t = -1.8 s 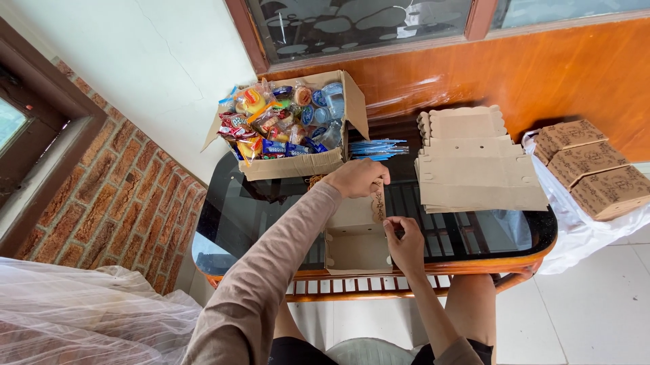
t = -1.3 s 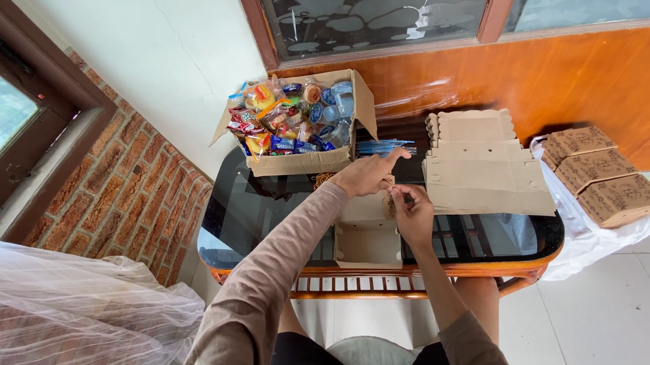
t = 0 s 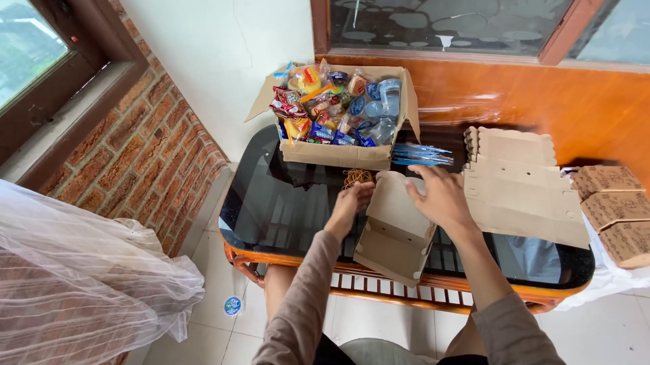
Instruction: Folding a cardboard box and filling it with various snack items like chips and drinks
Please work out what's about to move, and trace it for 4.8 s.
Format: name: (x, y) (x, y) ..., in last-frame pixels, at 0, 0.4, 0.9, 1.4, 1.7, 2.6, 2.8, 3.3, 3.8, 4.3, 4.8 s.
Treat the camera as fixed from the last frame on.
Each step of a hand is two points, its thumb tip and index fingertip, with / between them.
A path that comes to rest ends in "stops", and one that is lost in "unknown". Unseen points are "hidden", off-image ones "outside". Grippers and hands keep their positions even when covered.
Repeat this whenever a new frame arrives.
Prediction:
small brown folding cardboard snack box: (396, 229) (395, 228) (400, 230) (404, 230) (408, 231) (407, 233) (407, 234) (410, 231) (414, 233) (417, 236) (417, 238)
left hand: (358, 182)/(373, 183) (373, 177)/(381, 181) (386, 184)/(387, 182) (387, 182)/(387, 178) (387, 200)/(386, 195) (393, 187)/(396, 181) (391, 189)/(393, 181) (403, 200)/(393, 176) (380, 191)/(393, 182) (379, 189)/(392, 187) (385, 195)/(393, 189)
right hand: (409, 184)/(409, 170) (401, 183)/(399, 182) (391, 188)/(398, 191) (393, 192)/(402, 198) (392, 191)/(396, 197) (399, 192)/(411, 201) (398, 194)/(408, 202) (434, 204)/(444, 187) (464, 205)/(458, 193) (469, 211)/(453, 201) (457, 213)/(454, 202)

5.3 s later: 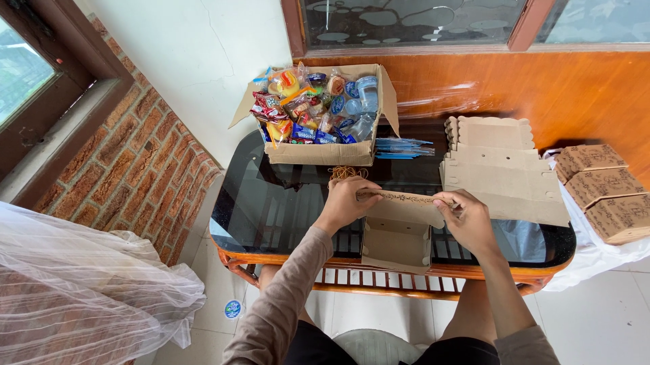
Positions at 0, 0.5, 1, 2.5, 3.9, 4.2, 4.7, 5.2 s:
small brown folding cardboard snack box: (398, 229) (399, 234) (395, 235) (392, 229) (390, 227) (391, 226) (391, 223) (384, 226)
left hand: (376, 196)/(380, 186) (406, 199)/(411, 201) (403, 204)/(410, 203) (397, 203)/(400, 201) (369, 208)/(379, 191) (386, 196)/(385, 193) (411, 224)/(400, 227) (442, 209)/(423, 228)
right hand: (436, 201)/(433, 196) (432, 206)/(428, 203) (422, 209)/(420, 206) (430, 210)/(426, 209) (434, 217)/(429, 198) (431, 210)/(425, 204) (429, 208)/(426, 198) (436, 208)/(422, 203)

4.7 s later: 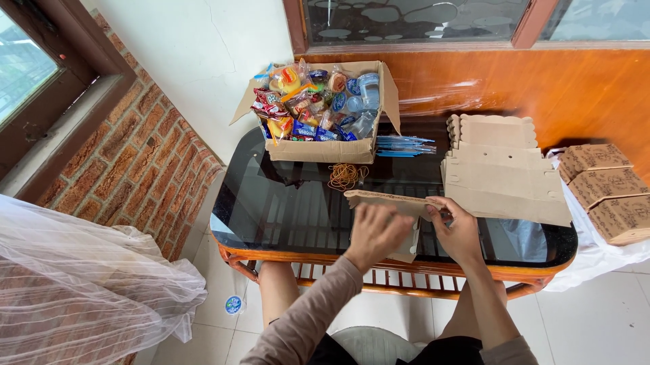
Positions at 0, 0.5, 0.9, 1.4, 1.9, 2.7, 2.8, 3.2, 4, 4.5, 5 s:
small brown folding cardboard snack box: (391, 221) (384, 224) (383, 222) (378, 219) (377, 215) (376, 215) (375, 215) (371, 217) stops
left hand: (411, 222)/(400, 225) (442, 208)/(423, 226) (441, 202)/(422, 222) (429, 207)/(420, 214) (415, 211)/(410, 217) (413, 214)/(413, 211) (413, 216)/(412, 214) (409, 216)/(408, 216) stops
right hand: (430, 206)/(427, 197) (437, 207)/(423, 202) (434, 210)/(424, 201) (432, 209)/(418, 199) (431, 204)/(426, 200) (421, 218)/(422, 211) (419, 218)/(418, 212) (409, 221)/(414, 212) (416, 215)/(413, 215) stops

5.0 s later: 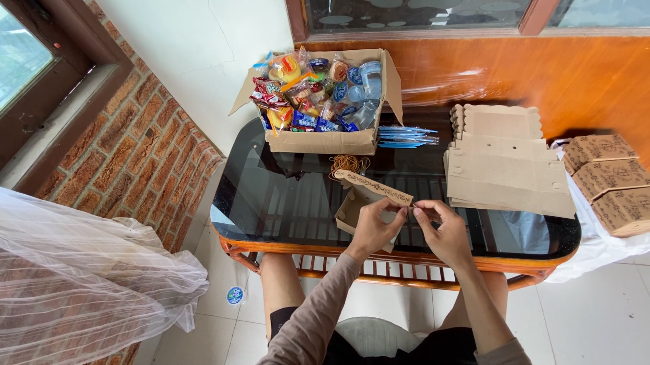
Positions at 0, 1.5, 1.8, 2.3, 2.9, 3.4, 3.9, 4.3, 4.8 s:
small brown folding cardboard snack box: (370, 208) (375, 207) (388, 220) (387, 215) (394, 213) (403, 209) (404, 206) (408, 212) (410, 219)
left hand: (409, 210)/(408, 209) (411, 212)/(415, 210) (368, 207)/(366, 218) (353, 204)/(351, 195) (349, 200)/(355, 190) (358, 198)/(366, 191) (358, 193)/(364, 190) (362, 197)/(368, 193) (366, 200)/(372, 193)
right hand: (416, 210)/(415, 208) (416, 208)/(422, 206) (431, 202)/(434, 199) (366, 219)/(372, 219) (358, 203)/(357, 207) (362, 192)/(362, 203) (367, 198)/(366, 208) (368, 199)/(372, 200) (371, 197)/(372, 198)

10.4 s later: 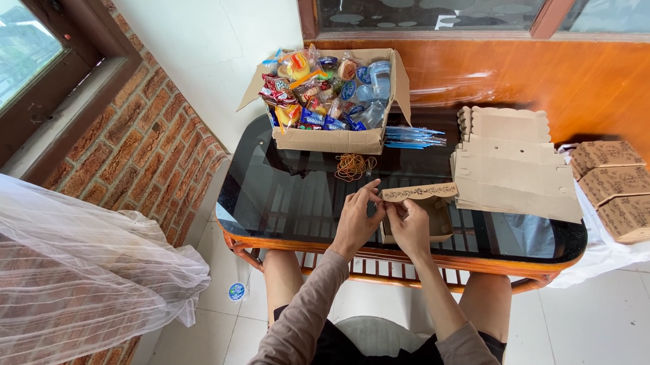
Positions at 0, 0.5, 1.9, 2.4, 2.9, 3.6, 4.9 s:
small brown folding cardboard snack box: (418, 213) (414, 211) (403, 209) (404, 206) (401, 213) (400, 204) (400, 204)
left hand: (379, 205)/(378, 205) (378, 202)/(376, 201) (375, 188)/(377, 195) (382, 196)/(388, 189) (377, 202)/(389, 196) (369, 132)/(367, 124) (369, 117)/(362, 95)
right hand: (388, 205)/(384, 202) (440, 212)/(462, 199) (428, 197)/(431, 207) (420, 198)/(420, 196) (426, 205)/(421, 200) (389, 143)/(388, 129) (360, 99)/(368, 94)

